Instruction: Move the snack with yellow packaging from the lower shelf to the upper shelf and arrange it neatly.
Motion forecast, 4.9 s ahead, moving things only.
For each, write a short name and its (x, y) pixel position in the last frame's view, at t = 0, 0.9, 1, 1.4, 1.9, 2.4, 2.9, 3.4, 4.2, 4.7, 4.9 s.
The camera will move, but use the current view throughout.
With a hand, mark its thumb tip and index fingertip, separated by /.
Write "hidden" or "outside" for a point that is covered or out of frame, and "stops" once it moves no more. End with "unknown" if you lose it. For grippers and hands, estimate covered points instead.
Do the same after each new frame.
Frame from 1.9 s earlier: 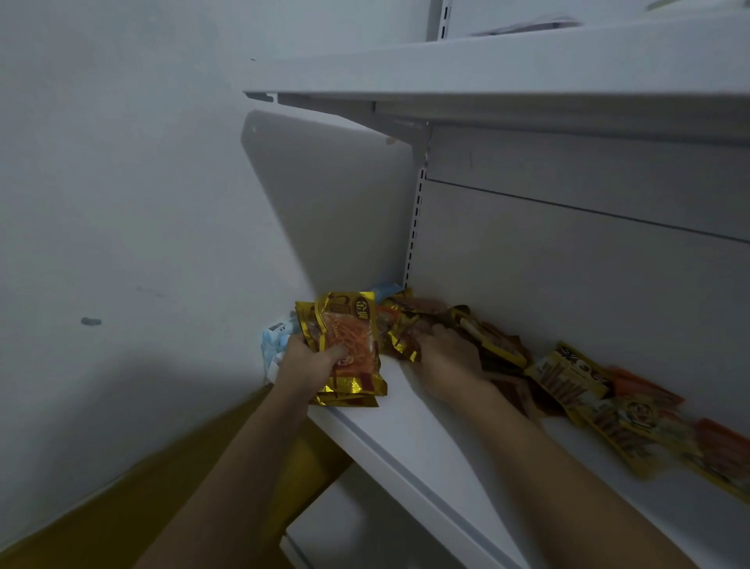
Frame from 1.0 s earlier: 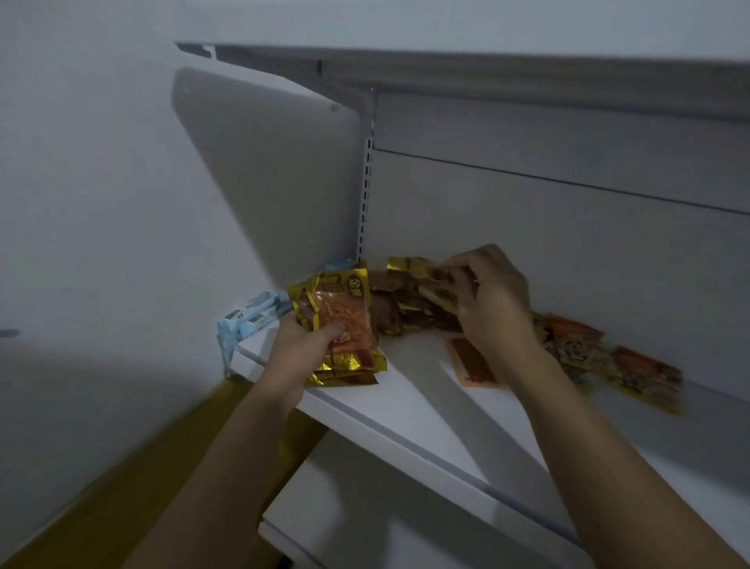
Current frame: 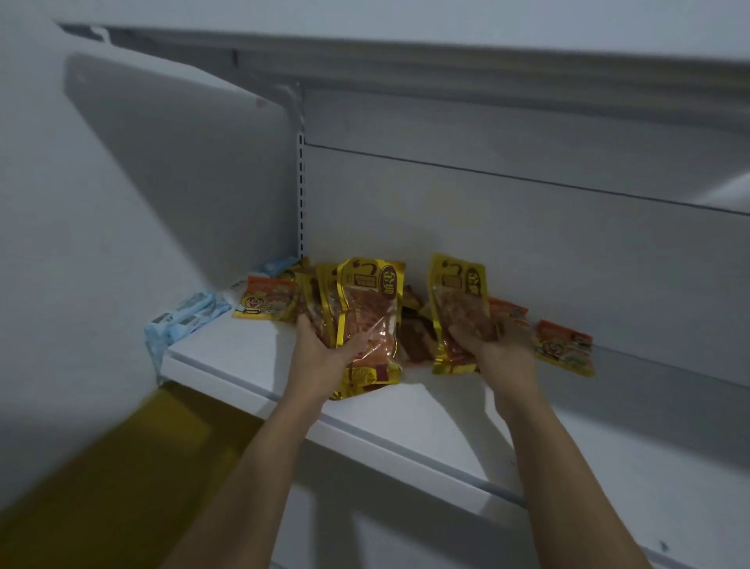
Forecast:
bunch of gold snack packets: (361, 324) (376, 320) (386, 316) (562, 339) (739, 457) outside outside outside hidden hidden hidden
gold snack packet: (459, 312) (423, 310) (436, 308) (633, 351) outside outside outside outside hidden hidden hidden
left hand: (373, 328)/(325, 302) (374, 323)/(362, 300) (379, 318)/(372, 299) (585, 337)/(553, 328) (702, 412)/(697, 424) (707, 418)/(699, 395) (735, 441)/(726, 428) outside unknown
right hand: (445, 324)/(465, 314) (407, 327)/(419, 314) (419, 326)/(431, 316) (595, 373)/(597, 362) outside outside outside outside unknown

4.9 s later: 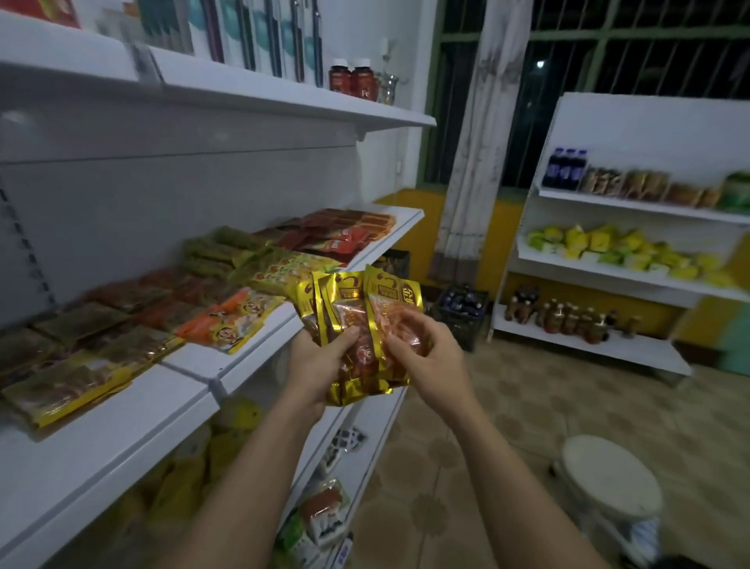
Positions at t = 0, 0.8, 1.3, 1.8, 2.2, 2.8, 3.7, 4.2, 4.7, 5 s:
bunch of gold snack packets: (354, 332) (317, 294) (117, 348) outside outside outside outside outside outside outside
gold snack packet: (396, 321) (363, 257) (202, 277) outside outside outside stops
left hand: (358, 328)/(344, 318) (341, 262)/(331, 260) (185, 297)/(155, 297) outside outside outside outside outside outside outside
right hand: (387, 333)/(397, 309) (356, 267)/(358, 248) (197, 296)/(191, 273) outside outside outside outside outside outside outside

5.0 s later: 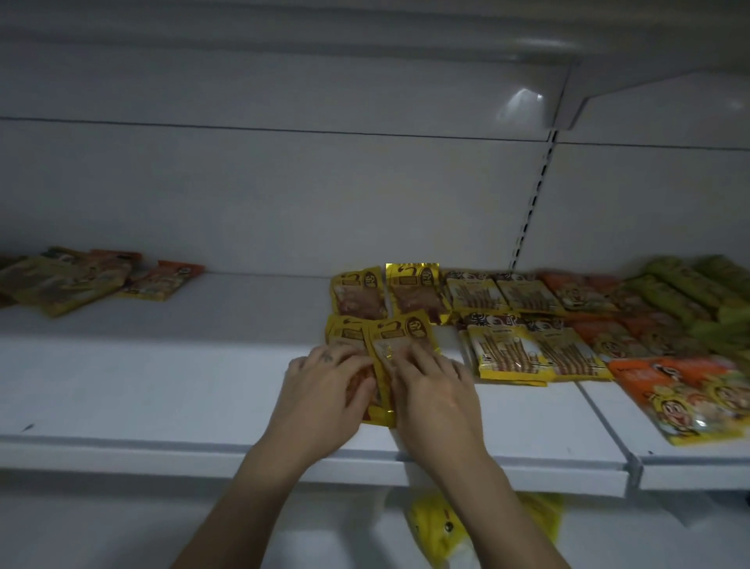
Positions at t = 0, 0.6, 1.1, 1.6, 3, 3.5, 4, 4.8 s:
bunch of gold snack packets: (377, 361) (392, 361) (377, 364) stops
yellow wafer stick packet: (37, 272) (37, 272) (37, 272) (37, 272) (25, 265) outside outside (43, 360)
yellow wafer stick packet: (80, 291) (80, 291) (80, 291) (80, 291) (35, 286) (2, 275) (13, 360) (79, 378)
left hand: (372, 378)/(374, 358) (369, 387)/(375, 367) (311, 391)/(303, 346) outside (7, 287)/(39, 266) outside outside (28, 375)/(34, 332)
right hand: (403, 379)/(399, 373) (408, 394)/(409, 383) (334, 371)/(351, 332) outside/(20, 308) (24, 301)/(59, 282) (25, 280)/(32, 289) (9, 367)/(36, 362) (92, 386)/(110, 350)

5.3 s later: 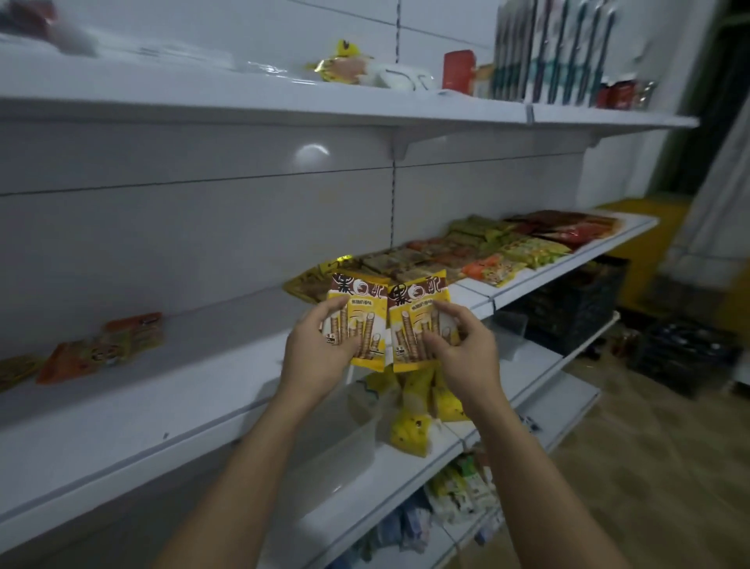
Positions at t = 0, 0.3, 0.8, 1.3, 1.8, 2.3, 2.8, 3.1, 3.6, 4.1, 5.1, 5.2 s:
yellow wafer stick packet: (356, 321) (448, 322) (454, 300) (419, 254) (396, 248) (392, 253) (396, 253) (396, 253) hidden hidden hidden hidden
yellow wafer stick packet: (420, 321) (523, 327) (525, 301) (461, 257) (450, 256) (450, 256) (461, 255) (467, 254) hidden hidden hidden hidden
left hand: (358, 338)/(351, 295) (452, 339)/(437, 297) (463, 312)/(443, 281) (422, 257)/(413, 244) (399, 254)/(382, 245) (386, 257)/(379, 255) (407, 260)/(392, 259) (384, 284)/(346, 281) (267, 380)/(203, 363) (92, 490)/outside outside outside
right hand: (426, 332)/(431, 302) (527, 339)/(532, 306) (528, 307)/(527, 287) (464, 259)/(458, 247) (449, 277)/(447, 274) (441, 279)/(438, 276) (429, 259)/(421, 247) (387, 272)/(372, 251) (270, 358)/(241, 315) (108, 455)/(70, 407) outside outside

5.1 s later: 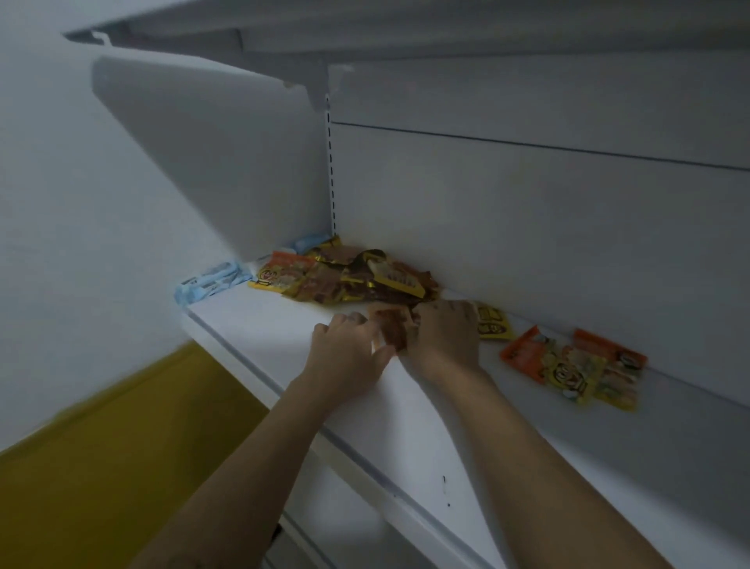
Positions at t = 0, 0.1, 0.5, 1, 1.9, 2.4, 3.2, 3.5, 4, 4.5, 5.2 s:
yellow wafer stick packet: (396, 277) (396, 277) (394, 276) (385, 273) (327, 265) (257, 280) (276, 290) (275, 292) (342, 267) (646, 357) hidden
small pile of gold snack packets: (369, 290) (369, 290) (369, 290) (369, 290) (400, 281) (388, 286) (394, 314) (384, 319) (395, 319) stops
left hand: (391, 344)/(378, 324) (394, 337)/(383, 321) (363, 309)/(365, 307) (357, 289)/(358, 304) (309, 266)/(315, 264) (242, 274)/(244, 278) (262, 279)/(267, 283) (261, 280)/(267, 280) (338, 274)/(343, 256) (637, 408)/(652, 308) unknown
right hand: (403, 325)/(415, 323) (408, 322)/(415, 325) (394, 302)/(411, 276) (401, 288)/(399, 277) (359, 299)/(359, 292) (343, 287)/(358, 275) (401, 314)/(379, 309) (364, 285)/(364, 273) (354, 297)/(378, 236) (699, 417)/(720, 379) unknown

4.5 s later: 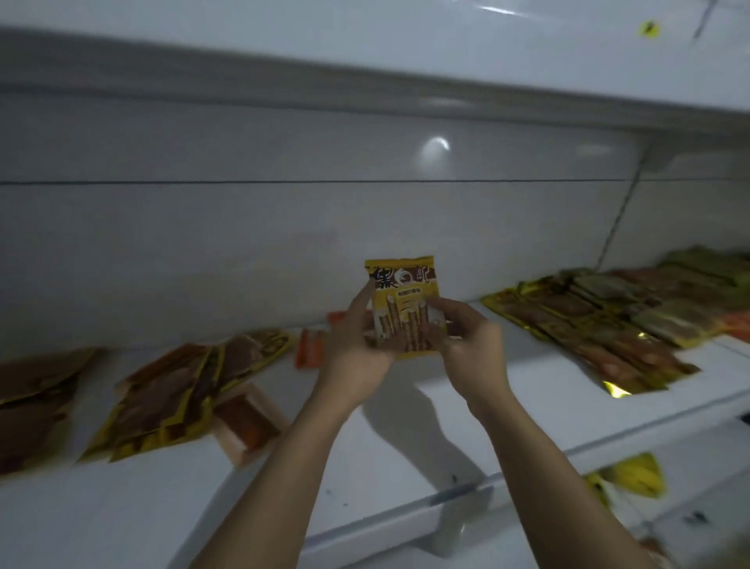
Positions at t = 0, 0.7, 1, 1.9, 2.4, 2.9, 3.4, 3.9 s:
yellow wafer stick packet: (404, 305) outside outside (682, 269) (681, 268) (707, 278) (707, 278) hidden
left hand: (405, 338)/(382, 276) (701, 336)/(689, 295) (745, 312)/(713, 282) (632, 298)/(612, 289) (632, 295)/(609, 288) (636, 286)/(611, 270) (525, 322)/(475, 305) (258, 475)/(207, 445)
right hand: (428, 323)/(426, 299) (706, 316)/(703, 299) outside (635, 284)/(643, 290) (635, 284)/(647, 293) (638, 274)/(626, 253) (518, 313)/(500, 271) (312, 440)/(291, 377)

